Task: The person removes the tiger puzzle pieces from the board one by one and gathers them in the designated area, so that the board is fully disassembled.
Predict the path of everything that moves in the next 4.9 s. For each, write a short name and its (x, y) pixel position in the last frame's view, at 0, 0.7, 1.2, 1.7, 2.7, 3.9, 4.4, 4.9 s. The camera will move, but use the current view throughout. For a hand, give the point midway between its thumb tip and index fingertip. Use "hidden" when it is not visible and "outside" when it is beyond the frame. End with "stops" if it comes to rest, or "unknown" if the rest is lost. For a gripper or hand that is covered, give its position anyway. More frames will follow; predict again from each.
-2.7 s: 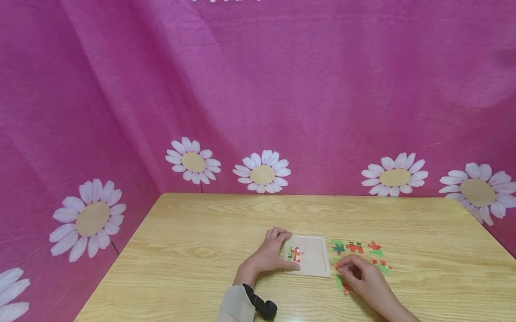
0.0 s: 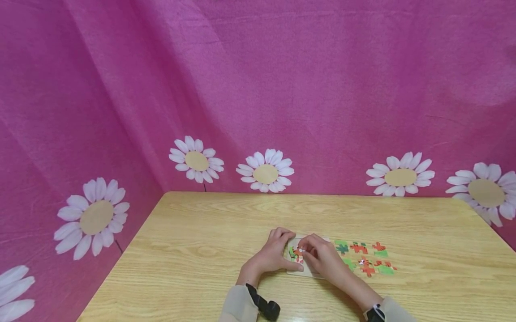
orange, white and green puzzle piece: (298, 253) (301, 254) (309, 258) (322, 265) (352, 277) (369, 282) stops
right hand: (302, 246) (307, 248) (315, 252) (327, 259) (357, 269) (374, 275) stops

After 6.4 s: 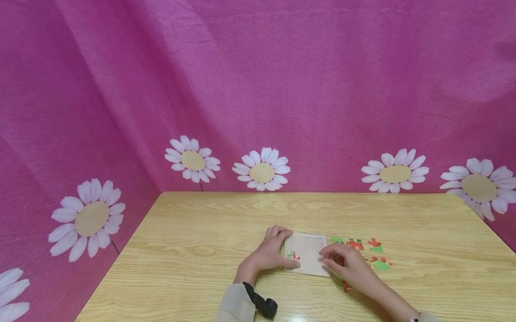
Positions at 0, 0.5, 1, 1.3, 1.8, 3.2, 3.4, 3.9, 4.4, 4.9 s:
green corner puzzle piece: (293, 258) (293, 258) (292, 257) (294, 259) (293, 259) (296, 258) (297, 257) (298, 257) (304, 258) (315, 261)
right hand: (321, 254) (300, 249) (294, 249) (295, 249) (296, 249) (298, 246) (298, 246) (298, 247) (304, 247) (315, 249)

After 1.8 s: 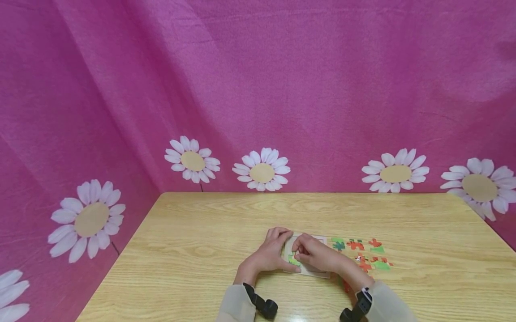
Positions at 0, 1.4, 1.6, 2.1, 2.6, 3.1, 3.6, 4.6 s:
green corner puzzle piece: (293, 259) (296, 258) (297, 258) (298, 258) (304, 258) (315, 262) (330, 267) (367, 278)
right hand: (296, 249) (298, 246) (298, 246) (298, 248) (304, 247) (315, 249) (329, 254) (365, 263)

